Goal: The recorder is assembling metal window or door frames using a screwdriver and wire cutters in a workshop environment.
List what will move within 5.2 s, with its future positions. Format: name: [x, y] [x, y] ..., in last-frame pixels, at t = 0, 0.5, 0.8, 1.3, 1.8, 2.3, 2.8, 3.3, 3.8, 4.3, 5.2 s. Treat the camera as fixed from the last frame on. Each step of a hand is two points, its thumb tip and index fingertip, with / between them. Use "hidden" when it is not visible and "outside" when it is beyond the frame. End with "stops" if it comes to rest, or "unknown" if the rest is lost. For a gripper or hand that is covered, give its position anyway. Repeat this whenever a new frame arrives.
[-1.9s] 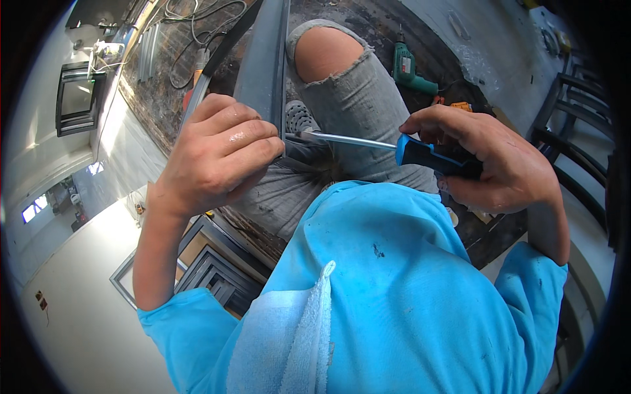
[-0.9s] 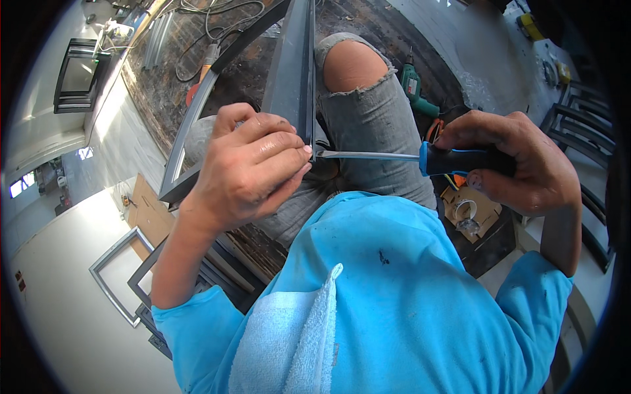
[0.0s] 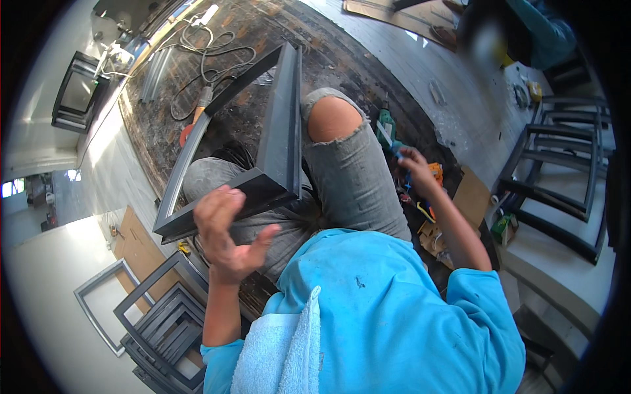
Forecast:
dark metal window frame with handle: [237, 138] [218, 173] [224, 159] [244, 129] [244, 133] [242, 138] [250, 105] [166, 149] [204, 56] [492, 37] [429, 42]
left hand: [277, 226]/[243, 198] [206, 233]/[172, 220] [196, 232]/[169, 211] [199, 234]/[167, 216] [185, 238]/[158, 224] [180, 230]/[155, 214] [193, 217]/[162, 205] [173, 158]/[145, 130] [181, 112]/[160, 94] [236, 103]/[230, 93] [244, 125]/[238, 120]
right hand: [400, 160]/[399, 150] [375, 185]/[369, 179] [368, 169]/[365, 165] [332, 204]/[302, 177] [262, 324]/[223, 312] outside [218, 217]/[207, 188] [202, 169]/[194, 141] [196, 45]/[206, 29] [511, 28]/[496, 13] [450, 33]/[457, 24]

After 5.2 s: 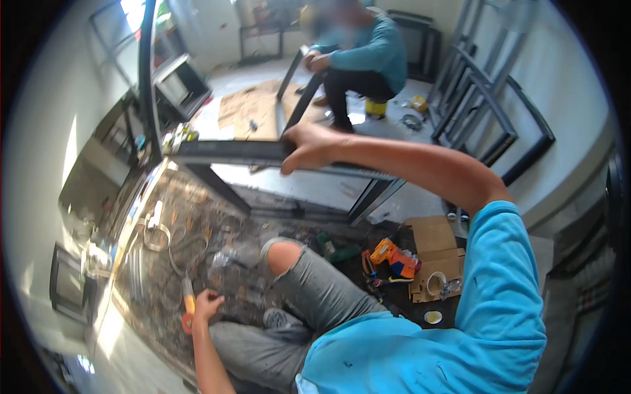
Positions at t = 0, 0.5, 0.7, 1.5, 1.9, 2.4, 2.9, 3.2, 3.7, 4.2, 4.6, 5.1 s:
dark metal window frame with handle: [286, 182] [258, 174] [254, 169] [194, 161] [191, 168] [200, 128] [224, 111] [220, 89] [227, 68] [243, 63] [266, 41] [283, 19]
left hand: [223, 296]/[217, 294] [237, 310]/[230, 304] [254, 323]/[247, 314] [225, 341]/[224, 344] outside [97, 281]/[97, 284] [108, 202]/[109, 207] [116, 161]/[116, 165] [157, 92]/[155, 93] [208, 38]/[209, 38] [200, 58]/[198, 58] [266, 15]/[270, 16]
right hand: [289, 169]/[297, 150] [258, 150]/[263, 134] [255, 127]/[256, 113] [205, 147]/[213, 139] [198, 166]/[205, 158] [204, 124]/[228, 114] [216, 114]/[241, 112] [216, 91]/[237, 90] [210, 74]/[229, 75] [227, 63]/[241, 70] [253, 38]/[265, 45] [271, 17]/[283, 20]

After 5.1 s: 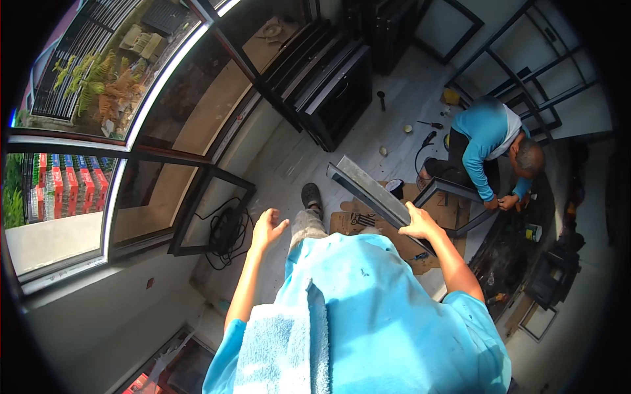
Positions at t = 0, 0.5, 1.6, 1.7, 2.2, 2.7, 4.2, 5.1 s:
dark metal window frame with handle: [380, 202] [395, 208] [343, 170] [327, 154] [302, 159] [294, 169] [284, 145] [283, 139]
left hand: [287, 225]/[280, 214] [276, 199]/[306, 180] [136, 250]/[145, 242] [121, 241]/[123, 227] [167, 224]/[173, 213] [213, 208]/[200, 192] [195, 239]/[191, 234] [248, 277]/[242, 278]
right hand: [401, 232]/[407, 207] [401, 222]/[412, 205] [315, 176]/[328, 159] [304, 169]/[317, 158] [268, 163]/[282, 161] [253, 170]/[269, 173] [248, 141]/[259, 140] [249, 132]/[255, 132]

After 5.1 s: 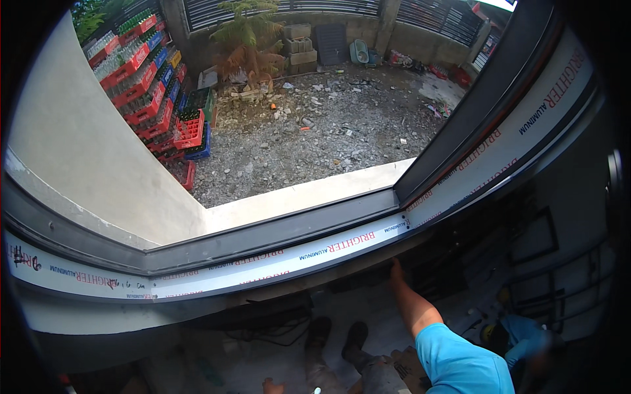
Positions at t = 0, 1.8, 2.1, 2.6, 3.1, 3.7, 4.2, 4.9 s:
dark metal window frame with handle: [385, 268] [467, 277] stops
left hand: [282, 378]/[266, 372] [386, 351]/[386, 342] [416, 346]/[415, 335] [448, 358]/[449, 347] outside/[454, 386] outside outside [535, 352]/[538, 344]
right hand: [396, 257]/[392, 257] outside outside outside outside outside outside outside

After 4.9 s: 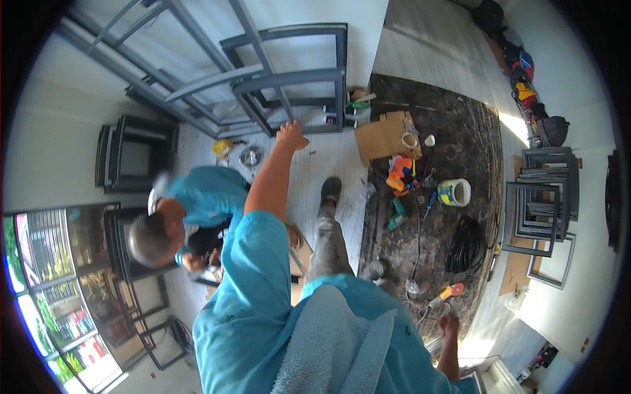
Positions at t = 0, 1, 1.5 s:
dark gray metal window frame: [293, 101] [297, 135] [336, 147]
left hand: [304, 140]/[296, 123] [287, 154]/[289, 142] [322, 161]/[311, 144]
right hand: [447, 311]/[446, 316] [386, 344]/[386, 345] [368, 346]/[368, 345]

